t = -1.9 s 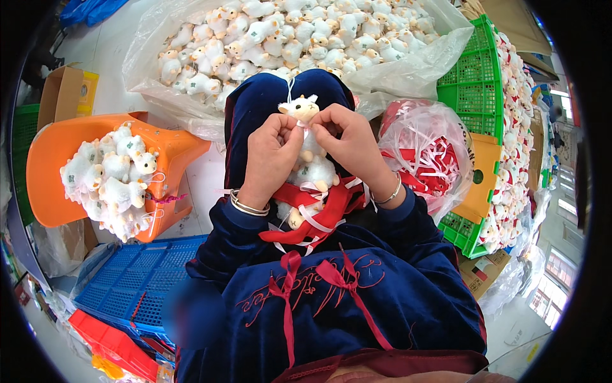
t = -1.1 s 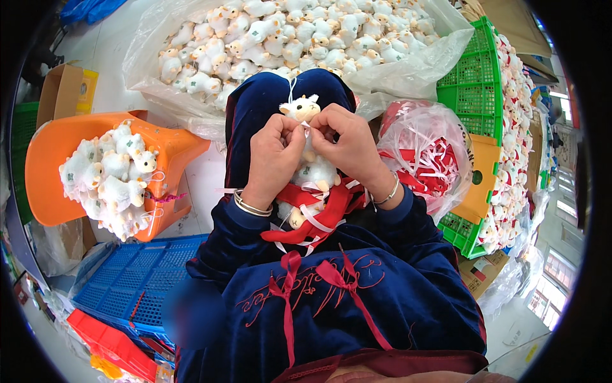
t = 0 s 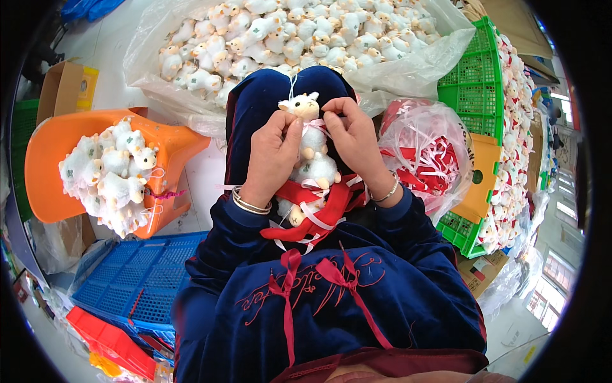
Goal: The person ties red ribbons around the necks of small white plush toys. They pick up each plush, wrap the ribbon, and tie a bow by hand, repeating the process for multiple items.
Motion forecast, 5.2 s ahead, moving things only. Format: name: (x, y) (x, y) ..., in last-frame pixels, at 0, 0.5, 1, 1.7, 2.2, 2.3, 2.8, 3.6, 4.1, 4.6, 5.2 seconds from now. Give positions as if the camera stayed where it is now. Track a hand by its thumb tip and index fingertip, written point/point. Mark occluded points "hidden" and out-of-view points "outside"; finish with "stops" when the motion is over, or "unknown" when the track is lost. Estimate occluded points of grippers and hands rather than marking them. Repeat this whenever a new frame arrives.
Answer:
small white plush lamb: (308, 126) (306, 127) (307, 128) (335, 112) hidden hidden hidden hidden hidden hidden hidden
red cape with pale ribbon ties: (312, 124) (307, 127) (307, 130) (338, 113) hidden hidden hidden hidden hidden hidden hidden
small white plush lamb: (318, 171) (318, 171) (318, 171) (318, 171) (318, 171) (318, 171) (317, 170) (291, 125) (299, 123) stops
red cape with pale ribbon ties: hidden hidden hidden hidden hidden hidden hidden (322, 167) (322, 167) (298, 150) (225, 144)
bunch of red capes with ribbons: (325, 209) (325, 209) (325, 209) (325, 209) (325, 209) (325, 209) (325, 209) (338, 177) (343, 169) (341, 172) (330, 183)
left hand: (301, 122)/(301, 129) (294, 129)/(297, 133) (296, 130)/(297, 137) (283, 134)/(292, 124) (291, 129)/(300, 123) (292, 130)/(300, 128) (286, 171)/(287, 165) (293, 126)/(267, 94) (285, 121)/(279, 106) (292, 148)/(297, 142) (213, 123)/(211, 103)
right hand: (325, 115)/(323, 117) (319, 120)/(324, 124) (315, 122)/(318, 125) (337, 122)/(342, 101) (429, 130)/(423, 127) (407, 126)/(402, 123) (345, 164)/(340, 155) (351, 127)/(344, 129) (367, 126)/(365, 125) (352, 128)/(347, 128) (334, 162)/(337, 157)

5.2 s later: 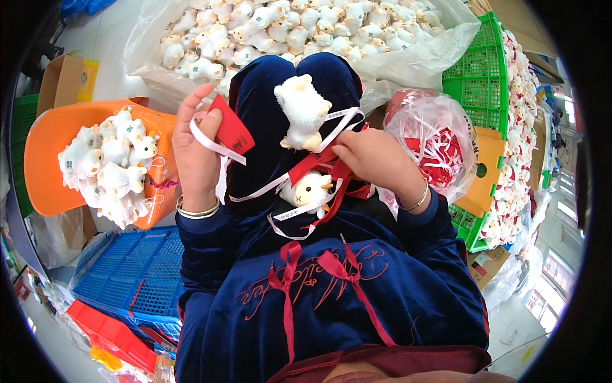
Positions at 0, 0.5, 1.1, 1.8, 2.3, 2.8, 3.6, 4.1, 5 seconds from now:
small white plush lamb: (302, 111) (299, 103) (313, 91) (295, 105) (305, 117) (290, 102) (291, 114) (298, 121) (311, 132)
red cape with pale ribbon ties: (228, 128) (231, 94) (254, 109) (202, 35) (313, 86) (315, 76) (314, 97) (326, 113) (288, 142)
bunch of red capes with ribbons: (335, 170) (350, 179) stops
left hand: (215, 108)/(213, 89) (199, 102)/(214, 76) (235, 151)/(242, 121) (198, 47)/(201, 36) (297, 85)/(299, 78) (300, 122)/(295, 88) (289, 121)/(289, 95) (294, 128)/(298, 104) (287, 111)/(294, 118)
right hand: (338, 150)/(341, 145) (306, 146)/(297, 120) (334, 122)/(326, 91) (322, 137)/(311, 107) (317, 135)/(311, 114) (348, 102)/(347, 63) (328, 111)/(324, 99) (329, 109)/(323, 106) (310, 145)/(308, 124)

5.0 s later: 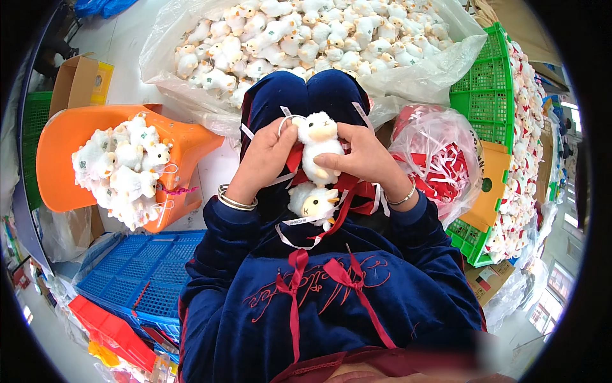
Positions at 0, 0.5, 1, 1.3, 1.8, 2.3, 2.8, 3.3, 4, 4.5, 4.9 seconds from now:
red cape with pale ribbon ties: (296, 156) (303, 148) (308, 168) (299, 168) (298, 154) (315, 143) (314, 135) (318, 129) (317, 131) (315, 128) (324, 128)
left hand: (296, 126)/(303, 133) (306, 148)/(303, 142) (307, 171)/(306, 160) (321, 173)/(312, 155) (312, 159)/(296, 155) (306, 150)/(295, 148) (307, 142)/(302, 139) (306, 128)/(314, 138) (319, 138)/(319, 130) stops
right hand: (318, 160)/(316, 139) (332, 153)/(320, 133) (328, 175)/(332, 151) (331, 163)/(338, 146) (343, 142)/(343, 139) (323, 141)/(327, 138) (317, 136)/(321, 131) (323, 137)/(324, 135) (329, 122)/(322, 115) (324, 110)/(322, 107) (350, 118)/(344, 115)

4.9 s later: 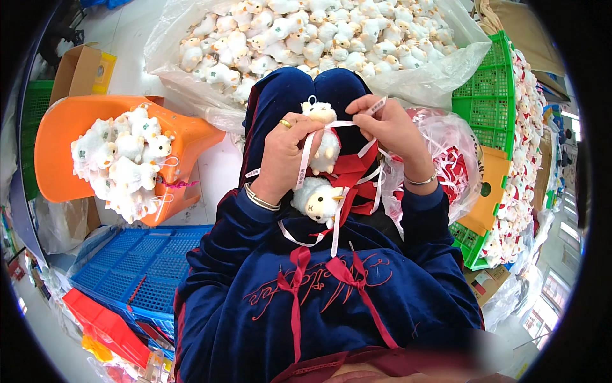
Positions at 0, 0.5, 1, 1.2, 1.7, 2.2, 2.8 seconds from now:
right hand: (356, 118)/(350, 114) (343, 150)/(340, 148) (318, 131)/(325, 123) (324, 135)/(326, 128) (334, 132)/(332, 133) (336, 120)/(337, 121) (338, 129)/(333, 127)

